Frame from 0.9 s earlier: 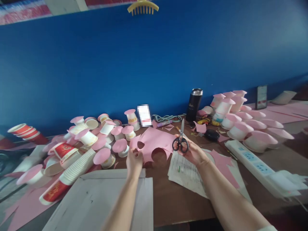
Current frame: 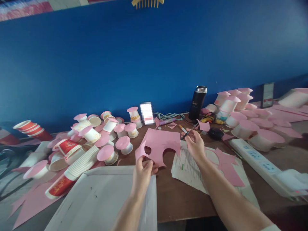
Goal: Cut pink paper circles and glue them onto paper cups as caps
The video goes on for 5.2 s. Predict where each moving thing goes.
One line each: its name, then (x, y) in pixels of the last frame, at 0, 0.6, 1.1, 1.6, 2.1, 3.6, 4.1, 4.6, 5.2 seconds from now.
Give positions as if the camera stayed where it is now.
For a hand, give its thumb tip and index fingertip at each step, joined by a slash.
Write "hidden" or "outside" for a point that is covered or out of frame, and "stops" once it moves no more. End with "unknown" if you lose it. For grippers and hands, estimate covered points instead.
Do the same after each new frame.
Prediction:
black-handled scissors: (186, 133) (175, 137) (176, 137) (178, 136) (171, 139) (162, 162) (166, 149) (166, 149) (177, 139)
left hand: (152, 159)/(148, 156) (146, 168)/(152, 157) (146, 164)/(151, 162) (152, 160)/(157, 158) (149, 156)/(156, 150) (145, 160)/(147, 157) (138, 165)/(145, 160) unknown
right hand: (185, 134)/(187, 129) (173, 142)/(172, 137) (176, 141)/(173, 136) (178, 141)/(179, 137) (173, 143)/(170, 139) (170, 165)/(160, 162) (172, 153)/(165, 149) (169, 153)/(164, 148) (178, 142)/(176, 138)

